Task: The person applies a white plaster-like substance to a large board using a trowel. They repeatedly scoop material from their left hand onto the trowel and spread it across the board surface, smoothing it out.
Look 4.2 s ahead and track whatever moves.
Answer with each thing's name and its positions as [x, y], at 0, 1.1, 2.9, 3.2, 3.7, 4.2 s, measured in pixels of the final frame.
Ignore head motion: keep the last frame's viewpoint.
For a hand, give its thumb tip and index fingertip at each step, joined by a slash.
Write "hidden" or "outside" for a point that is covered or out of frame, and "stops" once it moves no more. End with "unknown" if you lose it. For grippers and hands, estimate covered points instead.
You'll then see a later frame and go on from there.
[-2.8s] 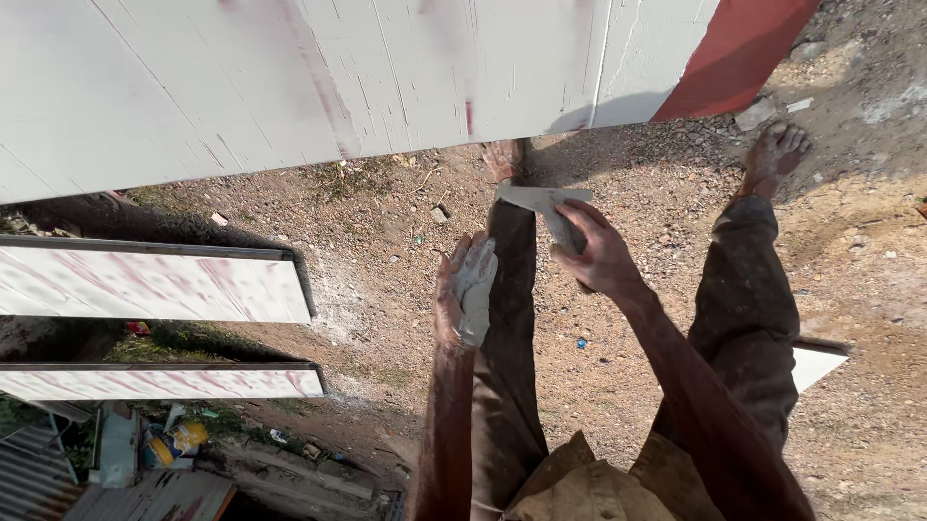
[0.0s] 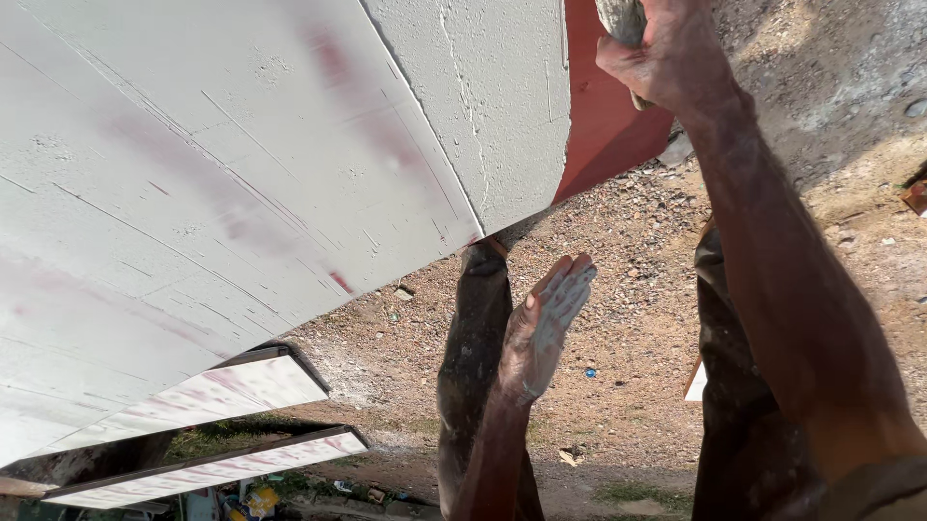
T-shaped plaster trowel: [620, 17] [575, 368] hidden [508, 217] [758, 380] [780, 377]
left hand: [531, 301]/[565, 260] [503, 296]/[552, 261] [451, 286]/[501, 239] [434, 345]/[476, 302] [543, 292]/[615, 267] [590, 319]/[675, 225]
right hand: [611, 65]/outside [582, 415]/[580, 364] unknown

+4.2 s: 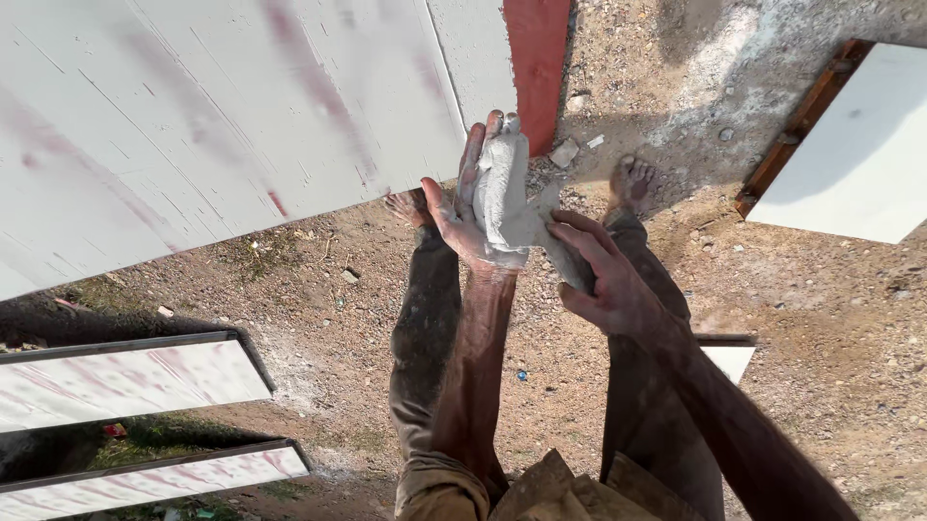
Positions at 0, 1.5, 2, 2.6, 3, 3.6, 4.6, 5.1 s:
T-shaped plaster trowel: [547, 233] hidden [518, 70] [507, 211] [531, 282] [547, 14] outside outside
left hand: [426, 184]/[485, 132] [444, 173]/[480, 175] [431, 175]/[467, 175] [415, 196]/[441, 181] [465, 230]/[514, 232] [464, 173]/[487, 159] [479, 155]/[503, 152] [473, 151]/[498, 148]

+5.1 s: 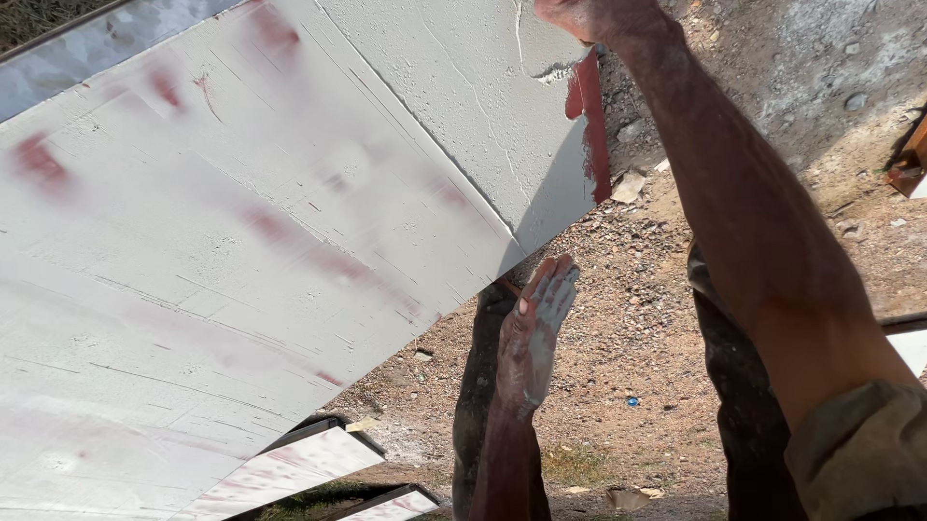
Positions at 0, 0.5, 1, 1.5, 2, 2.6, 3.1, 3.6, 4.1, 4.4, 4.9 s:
T-shaped plaster trowel: [565, 19] [552, 11] [559, 99] [557, 129] [555, 155] [564, 148] [579, 222] [573, 201] [614, 246] [564, 387] [674, 310]
left hand: [526, 304]/[552, 261] [528, 306]/[554, 261] [541, 312]/[566, 267] [539, 324]/[567, 275] [549, 341]/[570, 289] [557, 340]/[576, 293] [563, 360]/[578, 309] [557, 351]/[573, 304] [506, 339]/[512, 293] [499, 309]/[552, 286] [456, 327]/[503, 275]

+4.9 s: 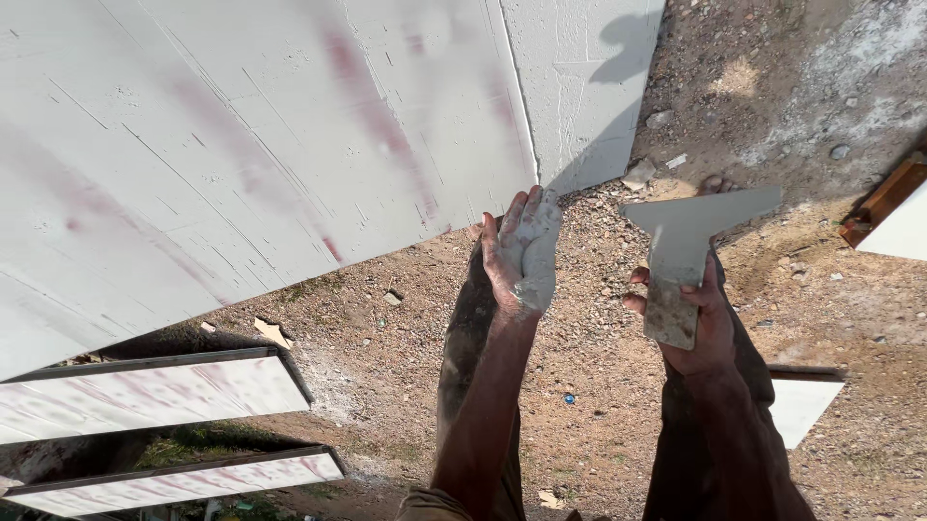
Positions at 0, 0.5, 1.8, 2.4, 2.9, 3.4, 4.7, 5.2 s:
T-shaped plaster trowel: [681, 246] [608, 93] hidden hidden [543, 59] [593, 243] hidden hidden
left hand: [486, 217]/[534, 192] [471, 189]/[535, 172] [496, 189]/[548, 180] [494, 187]/[546, 180] [466, 194]/[525, 180] [485, 243]/[498, 205] [521, 217]/[569, 205] [519, 207]/[563, 197]
right hand: [671, 299]/[658, 253] [597, 141]/[612, 84] unknown

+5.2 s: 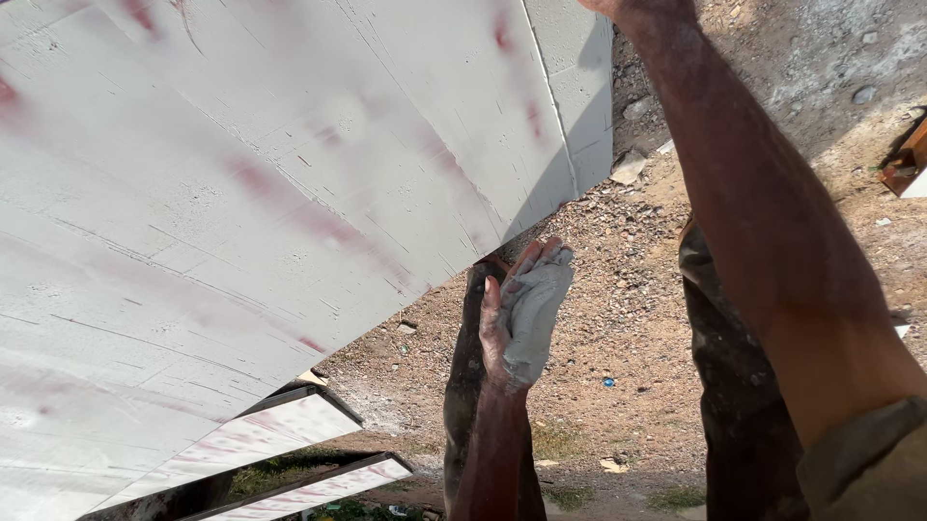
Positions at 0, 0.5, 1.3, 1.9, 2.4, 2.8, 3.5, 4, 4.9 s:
T-shaped plaster trowel: hidden [577, 65] [822, 399] [895, 414] outside [861, 403] hidden hidden outside
left hand: [486, 280]/[537, 245] [462, 290]/[519, 247] [559, 312]/[643, 288] [528, 399]/[618, 331] outside/[728, 512] outside/[618, 511] outside outside unknown

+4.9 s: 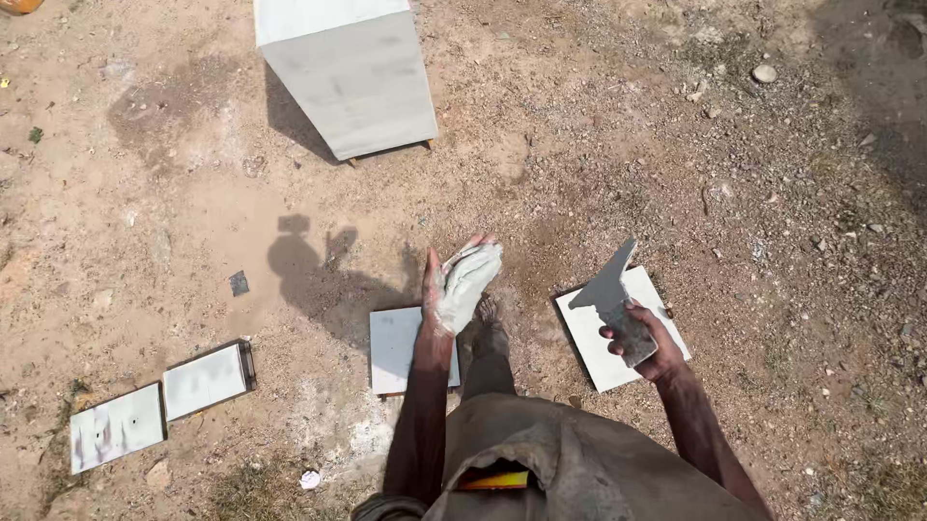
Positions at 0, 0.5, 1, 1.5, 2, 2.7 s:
T-shaped plaster trowel: [611, 300] [649, 54] outside outside outside outside
left hand: [427, 249]/[481, 236] outside/[636, 21] outside outside outside outside
right hand: [630, 309]/[616, 302] [660, 66]/[643, 54] outside outside outside outside

